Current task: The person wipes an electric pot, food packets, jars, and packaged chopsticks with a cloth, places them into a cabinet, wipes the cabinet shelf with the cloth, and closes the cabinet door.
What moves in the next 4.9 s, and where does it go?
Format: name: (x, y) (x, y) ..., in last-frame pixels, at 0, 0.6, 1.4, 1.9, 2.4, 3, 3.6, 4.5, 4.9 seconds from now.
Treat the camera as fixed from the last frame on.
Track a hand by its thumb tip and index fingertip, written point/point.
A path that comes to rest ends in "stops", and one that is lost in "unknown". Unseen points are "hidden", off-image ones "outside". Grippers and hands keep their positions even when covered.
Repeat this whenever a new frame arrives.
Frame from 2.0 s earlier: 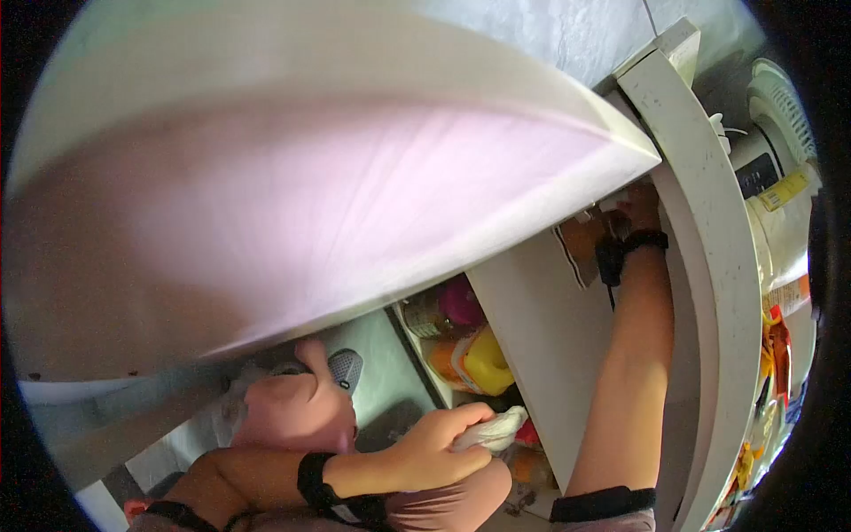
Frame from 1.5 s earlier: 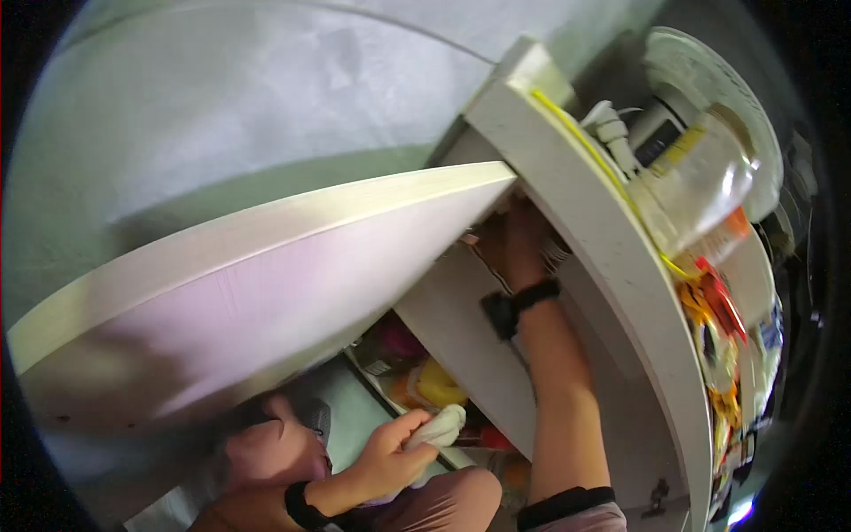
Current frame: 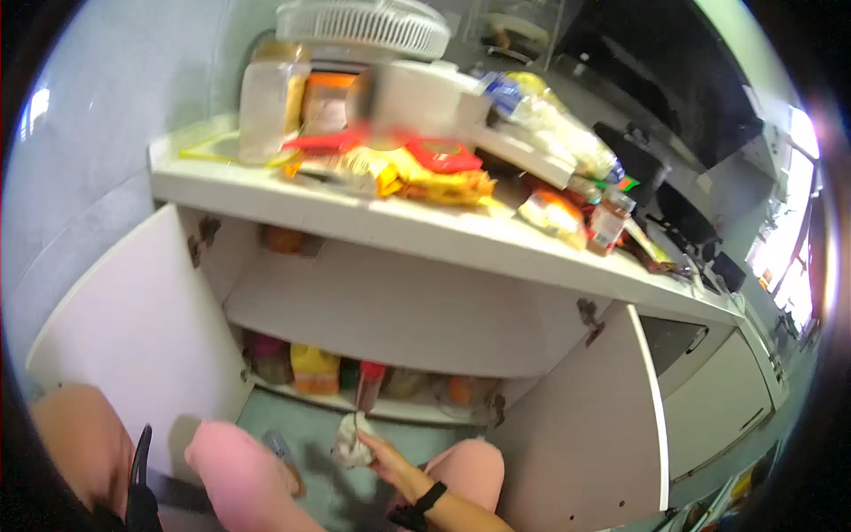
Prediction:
white cloth with pink trim: (352, 442) (379, 390) (303, 404) (261, 420) (343, 378) (504, 247) (503, 190) hidden (90, 417)
white electric pot: (419, 104) (419, 104) (421, 103) (414, 98) (427, 89) (456, 72) (444, 39) (188, 249) (266, 435)
right hand: (357, 428)/(345, 427) (380, 402)/(373, 381) (510, 150)/(511, 130) (487, 147)/(496, 115) (516, 125)/(518, 102) (549, 123)/(544, 91) (548, 100)/(544, 64) (408, 334)/(363, 229) (405, 465)/(369, 435)

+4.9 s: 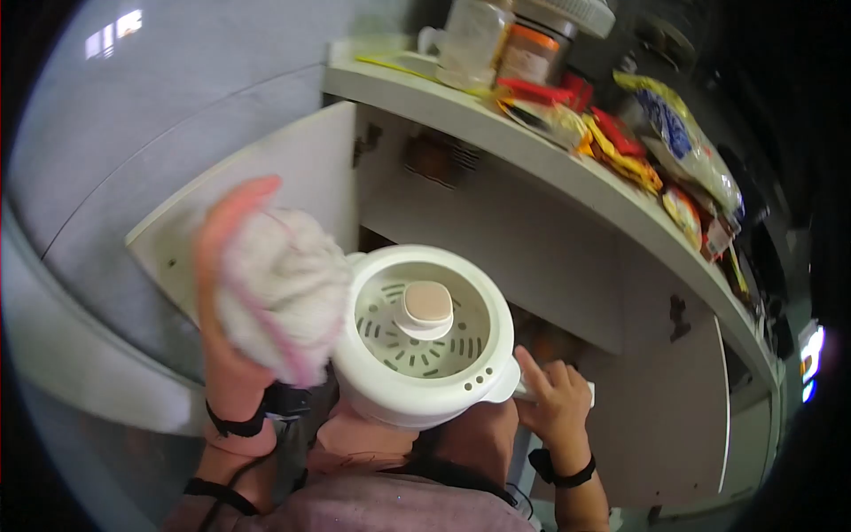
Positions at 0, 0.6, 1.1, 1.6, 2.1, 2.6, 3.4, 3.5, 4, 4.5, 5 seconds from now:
white cloth with pink trim: (283, 293) (487, 321) (480, 359) (526, 413) (521, 437) (469, 381) (520, 381) (537, 374) (548, 455) (530, 482) (515, 501)
white electric pot: (423, 335) (504, 356) (478, 389) (493, 375) (489, 378) (494, 382) (509, 404) (513, 404) (506, 418) (501, 416) (483, 412)
left hand: (287, 249)/(243, 168) (486, 331)/(494, 280) (445, 389)/(455, 323) (456, 382)/(462, 328) (488, 359)/(487, 321) (497, 350)/(497, 333) (501, 370)/(504, 336) (504, 371)/(506, 337) (498, 381)/(501, 344) (489, 375)/(491, 338) (491, 373)/(494, 339)
right hand: (531, 388)/(521, 351) (554, 418)/(568, 382) (503, 355)/(498, 324) (517, 431)/(522, 400) (502, 461)/(511, 431) (450, 408)/(479, 362) (533, 371)/(537, 349) (540, 376)/(543, 358) (558, 442)/(545, 437) (499, 454)/(516, 434) (515, 496)/(522, 481)

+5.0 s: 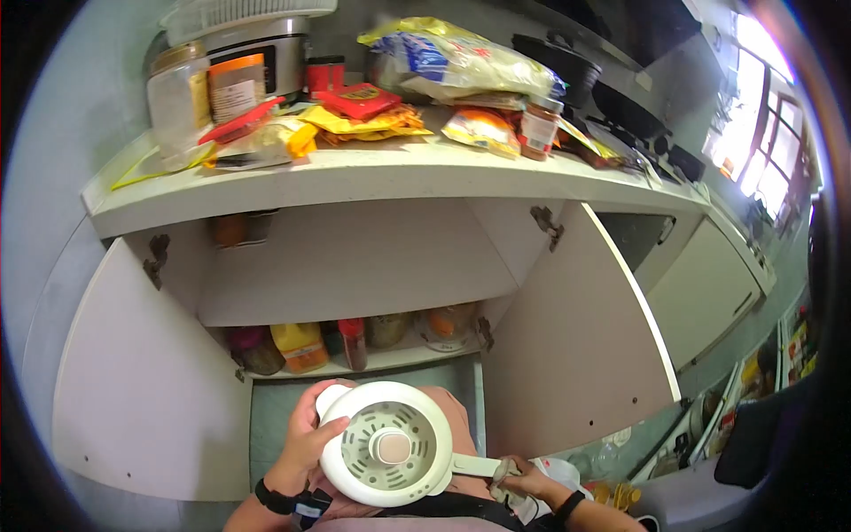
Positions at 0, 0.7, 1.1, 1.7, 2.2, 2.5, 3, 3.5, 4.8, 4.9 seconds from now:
white cloth with pink trim: (505, 479) (509, 480) (450, 390) (329, 251) (321, 245) (345, 260) (281, 248) (311, 268) (331, 261) (331, 261)
white electric pot: (387, 443) (330, 391) (334, 278) (290, 201) (294, 194) stops
left hand: (349, 418)/(338, 382) (271, 325)/(287, 311) (283, 330)/(285, 326) (277, 361)/(273, 353) (275, 361)/(271, 351) (278, 361)/(273, 352) (284, 358)/(279, 347) (276, 367)/(270, 354) (280, 364)/(276, 355) (281, 364)/(276, 355)
right hand: (500, 476)/(498, 458) (499, 467)/(482, 453) (443, 354)/(435, 351) (315, 220)/(312, 222) (302, 213)/(305, 225) (318, 234)/(332, 221) (276, 251)/(272, 234) (296, 268)/(294, 255) (354, 229)/(362, 204) (349, 229)/(359, 207)

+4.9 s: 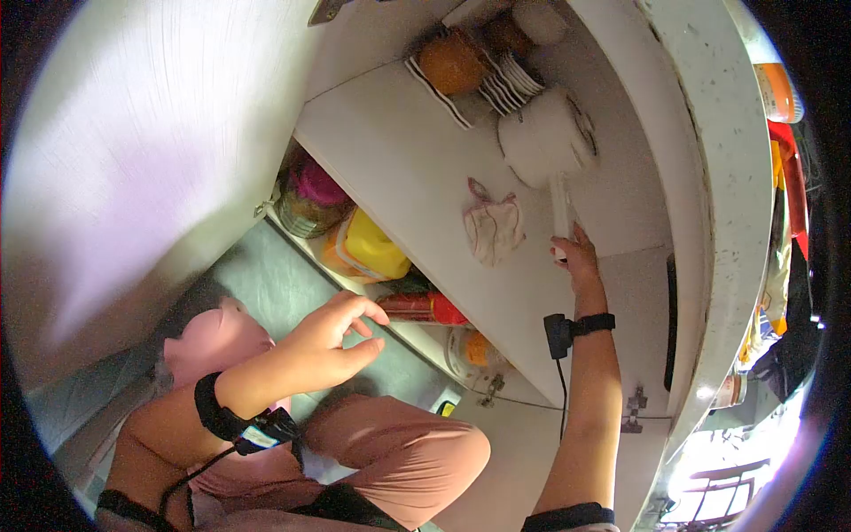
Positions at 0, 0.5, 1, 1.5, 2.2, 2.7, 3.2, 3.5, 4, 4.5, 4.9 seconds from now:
white cloth with pink trim: (493, 226) (493, 226) (493, 226) (493, 226) (501, 165) (500, 225) (544, 303) (544, 303) (544, 303) (544, 303) (537, 293)
small red seasoning packet: (786, 181) (786, 181) (786, 181) (786, 181) (786, 181) (786, 181) (786, 181) (786, 181) (790, 173) (469, 431) (410, 310)
left hand: (380, 343)/(381, 319) (379, 343)/(379, 318) (373, 340)/(374, 315) (369, 335)/(375, 307) (381, 343)/(385, 316) (379, 335)/(377, 314) (354, 328)/(351, 308) (361, 332)/(357, 310) (352, 329)/(346, 308) (464, 398)/(481, 383) (376, 250)/(431, 262)
right hand: (552, 234)/(570, 220) (530, 200)/(551, 185) (504, 113)/(504, 110) (495, 101)/(496, 112) (486, 167)/(489, 153) (488, 252)/(496, 213) (528, 350)/(545, 314) (653, 487)/(698, 460) (802, 208)/(799, 174) (483, 456)/(481, 439) (521, 296)/(535, 279)

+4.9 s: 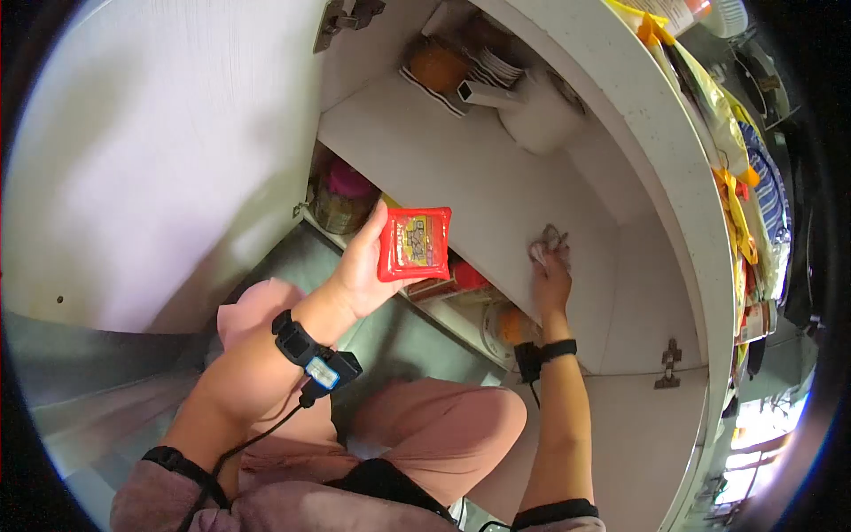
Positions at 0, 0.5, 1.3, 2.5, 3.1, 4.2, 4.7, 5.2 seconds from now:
white cloth with pink trim: (548, 250) (443, 252) (502, 264) hidden (539, 246) (539, 246) (528, 237) (429, 214)
small red seasoning packet: (415, 243) (421, 268) (451, 272) (463, 104) stops
small red seasoning packet: hidden hidden hidden hidden hidden (473, 311) (413, 237) (426, 262)
left hand: (382, 197)/(430, 209) (420, 237)/(446, 239) (454, 296)/(450, 229) (419, 244)/(402, 185) (430, 252)/(422, 195) (425, 244)/(476, 260) (372, 195)/(417, 202) (406, 212)/(440, 217)
right hand: (533, 254)/(545, 238) (456, 234)/(450, 224) (490, 253)/(493, 243) (478, 105)/(475, 103) (454, 173)/(450, 159) (478, 349)/(480, 314) (520, 231)/(527, 224) (442, 212)/(433, 198)

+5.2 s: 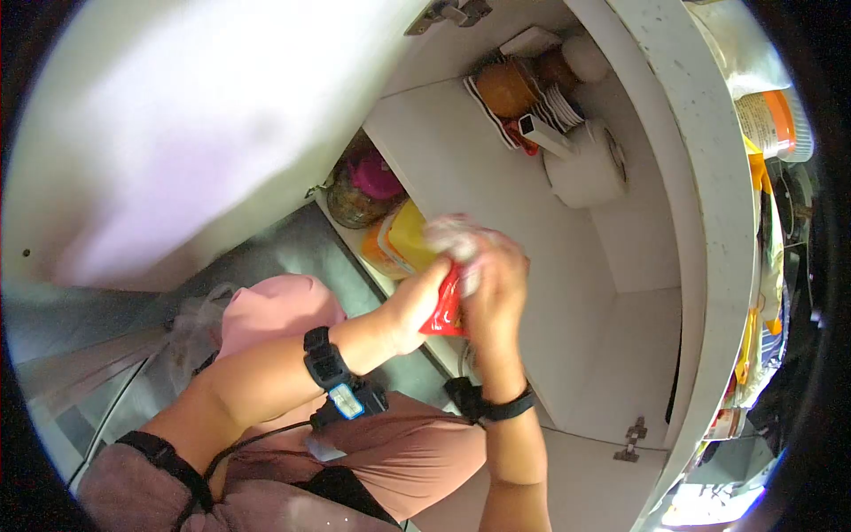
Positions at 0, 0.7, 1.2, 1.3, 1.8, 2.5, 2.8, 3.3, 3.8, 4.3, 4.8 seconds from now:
white cloth with pink trim: (455, 242) (539, 274) stops
small red seasoning packet: (448, 301) (559, 191) (544, 167) (541, 165) (548, 80) hidden hidden hidden hidden hidden hidden
red and orange seasoning packet: hidden hidden hidden hidden hidden hidden hidden hidden (740, 385) (744, 381) (745, 409)
large blue and yellow noodle bag: (771, 327) (771, 327) (771, 327) (771, 327) (771, 327) (771, 327) (771, 327) (771, 327) (781, 323) (785, 318) (771, 324)
left hand: (446, 245)/(476, 258) (469, 262)/(455, 213) (446, 243)/(438, 199) (444, 242)/(436, 198) (457, 255)/(447, 208) (442, 246)/(437, 204) (464, 255)/(471, 243) (691, 488)/(719, 475) (733, 387)/(739, 368) (741, 387)/(752, 351) (748, 414)/(765, 386)
right hand: (482, 256)/(476, 237) (573, 176)/(560, 167) (557, 163)/(549, 157) (554, 159)/(547, 152) (551, 78)/(552, 66) (534, 73)/(539, 56) (555, 301)/(581, 261) (742, 399)/(794, 364) (761, 384)/(797, 348) (765, 376)/(800, 344) (749, 385)/(783, 345)

